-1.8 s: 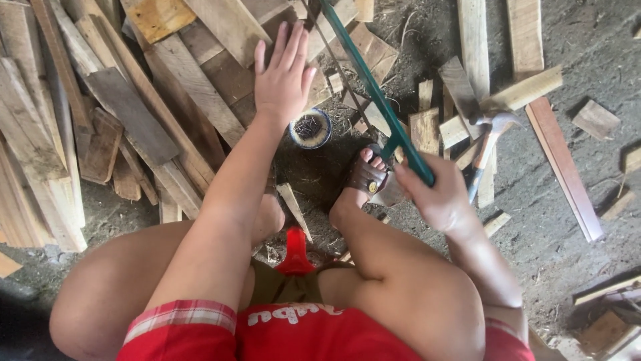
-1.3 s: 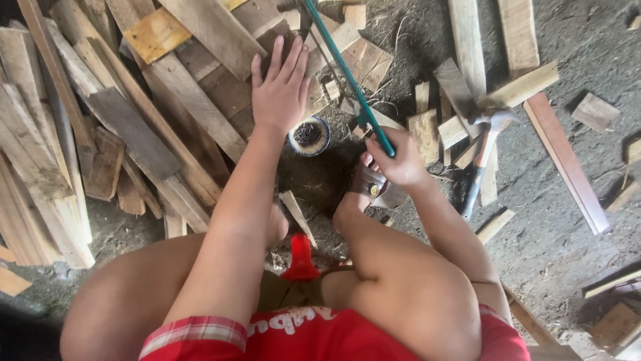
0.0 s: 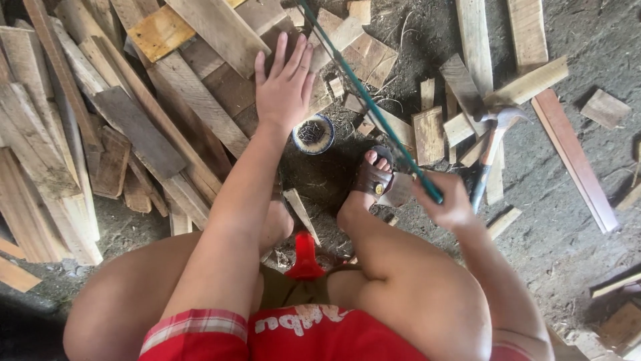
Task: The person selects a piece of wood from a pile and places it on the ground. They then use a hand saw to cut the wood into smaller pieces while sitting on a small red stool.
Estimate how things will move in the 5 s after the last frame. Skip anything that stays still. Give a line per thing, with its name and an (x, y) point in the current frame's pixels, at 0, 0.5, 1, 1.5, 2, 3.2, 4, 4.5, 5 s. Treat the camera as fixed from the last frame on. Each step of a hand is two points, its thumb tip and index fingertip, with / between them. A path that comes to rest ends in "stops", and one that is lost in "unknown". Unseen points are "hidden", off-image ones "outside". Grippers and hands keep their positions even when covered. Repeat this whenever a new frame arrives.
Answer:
green hacksaw: (363, 95) (356, 91) (340, 74) (360, 102) (317, 34) (344, 68) (340, 56) (355, 62) (337, 50)
right hand: (410, 183)/(414, 195) (388, 187)/(390, 193) (372, 152)/(381, 166) (403, 209)/(406, 214) (359, 140)/(365, 148) (396, 188)/(398, 189) (390, 169)/(393, 176) (413, 174)/(420, 191) (371, 141)/(372, 149)

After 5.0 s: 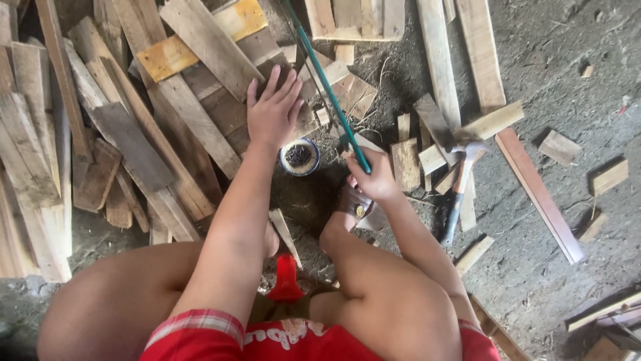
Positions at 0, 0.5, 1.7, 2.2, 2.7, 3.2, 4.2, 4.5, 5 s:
green hacksaw: (320, 78) (343, 91) (335, 84) (333, 85) (322, 85) (343, 95) (330, 89) (329, 84) (319, 78)
left hand: (301, 95)/(302, 77) (301, 95)/(302, 79) (301, 92)/(301, 78) (303, 95)/(299, 71) (315, 104)/(297, 68) (309, 101)/(301, 69) (311, 106)/(298, 69) (302, 77)/(296, 73) (294, 70)/(277, 37)
right hand: (351, 159)/(352, 166) (382, 179)/(387, 195) (351, 158)/(354, 168) (348, 156)/(350, 169) (345, 155)/(352, 164) (361, 176)/(364, 184) (355, 173)/(357, 180) (354, 171)/(356, 179) (358, 167)/(359, 176)

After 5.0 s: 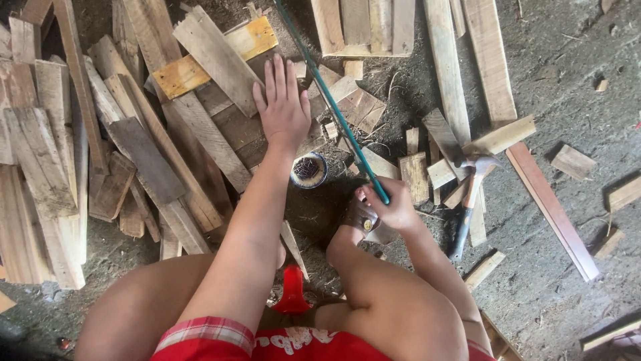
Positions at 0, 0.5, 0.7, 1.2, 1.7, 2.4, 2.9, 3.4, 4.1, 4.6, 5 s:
green hacksaw: (329, 100) (324, 80) (329, 88) (346, 119) (351, 113) (313, 88) (335, 97) (348, 120) (339, 112) (348, 108) (332, 96)
right hand: (365, 189)/(366, 197) (354, 159)/(357, 175) (363, 165)/(367, 179) (388, 213)/(394, 226) (395, 196)/(404, 215) (356, 172)/(358, 181) (362, 175)/(367, 184) (385, 206)/(391, 219) (381, 190)/(393, 208) (384, 175)/(393, 197) (363, 167)/(368, 183)

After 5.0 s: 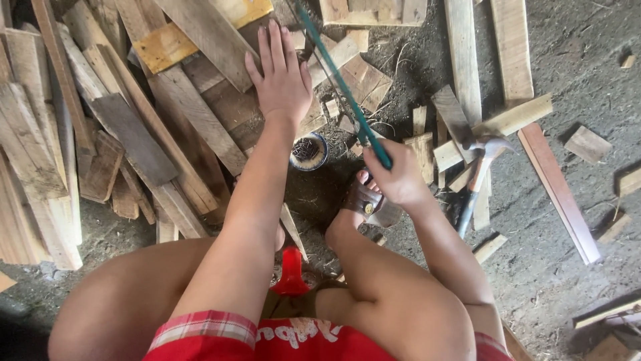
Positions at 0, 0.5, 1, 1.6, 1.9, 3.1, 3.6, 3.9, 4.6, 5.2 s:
green hacksaw: (334, 75) (333, 75) (324, 71) (353, 106) (357, 102) (346, 93) (361, 102) (364, 103) (342, 91) (337, 85)
left hand: (306, 65)/(285, 32) (306, 64)/(285, 31) (304, 64)/(284, 31) (296, 60)/(285, 29) (303, 59)/(284, 28) (306, 60)/(284, 30) (305, 62)/(286, 29) (313, 62)/(289, 29) (325, 70)/(299, 31) (321, 68)/(300, 29)
right hand: (366, 154)/(371, 172) (360, 146)/(362, 159) (355, 138)/(359, 151) (391, 194)/(396, 207) (393, 182)/(398, 199) (378, 159)/(383, 170) (385, 187)/(391, 199) (387, 187)/(388, 202) (371, 175)/(375, 190) (355, 159)/(359, 171)

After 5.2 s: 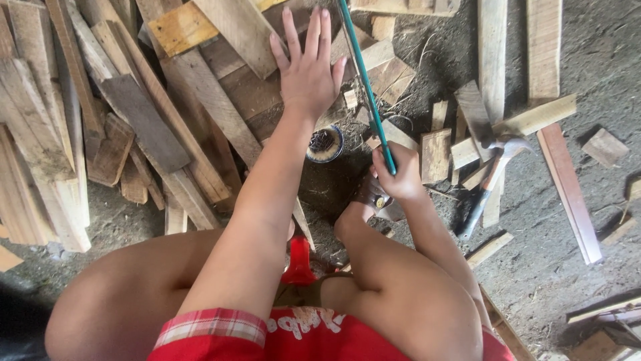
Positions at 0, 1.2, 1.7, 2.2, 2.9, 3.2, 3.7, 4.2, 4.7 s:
green hacksaw: (362, 75) (383, 83) (370, 59) (374, 74) (366, 64) (370, 66) (371, 63) (363, 68) (379, 93)
left hand: (347, 56)/(326, 13) (349, 58)/(326, 15) (348, 56)/(325, 14) (344, 53)/(328, 16) (345, 50)/(326, 12) (346, 50)/(328, 13) (346, 50)/(327, 17) (343, 52)/(324, 22) (342, 51)/(327, 28)
right hand: (375, 154)/(378, 166) (415, 170)/(416, 194) (389, 136)/(392, 154) (391, 161)/(395, 173) (380, 142)/(385, 158) (383, 136)/(388, 153) (383, 135)/(384, 146) (380, 146)/(385, 158) (398, 187)/(399, 199)

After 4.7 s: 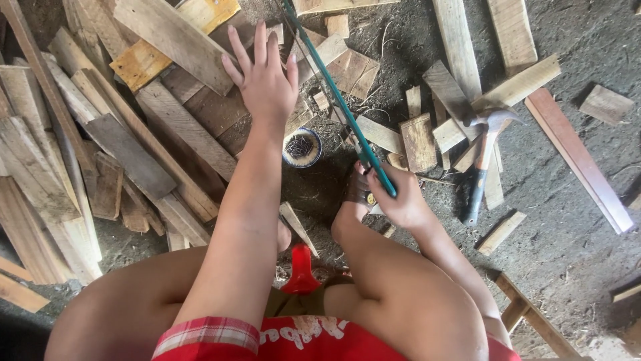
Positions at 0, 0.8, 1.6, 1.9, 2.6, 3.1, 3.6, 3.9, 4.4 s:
green hacksaw: (330, 88) (331, 88) (326, 81) (324, 83) (320, 79) (317, 73) (313, 74) (318, 75) (324, 83)
left hand: (291, 54)/(275, 36) (302, 60)/(293, 70) (291, 57)/(285, 64) (270, 62)/(271, 57) (280, 62)/(240, 32) (278, 65)/(246, 33) (289, 77)/(268, 45) (292, 75)/(266, 43) (298, 76)/(270, 43)
right hand: (367, 177)/(371, 189) (371, 169)/(383, 188) (371, 168)/(378, 184) (369, 175)/(367, 172) (373, 171)/(384, 185) (371, 159)/(389, 180) (369, 164)/(387, 181) (382, 161)/(394, 175) (389, 181)/(395, 192)

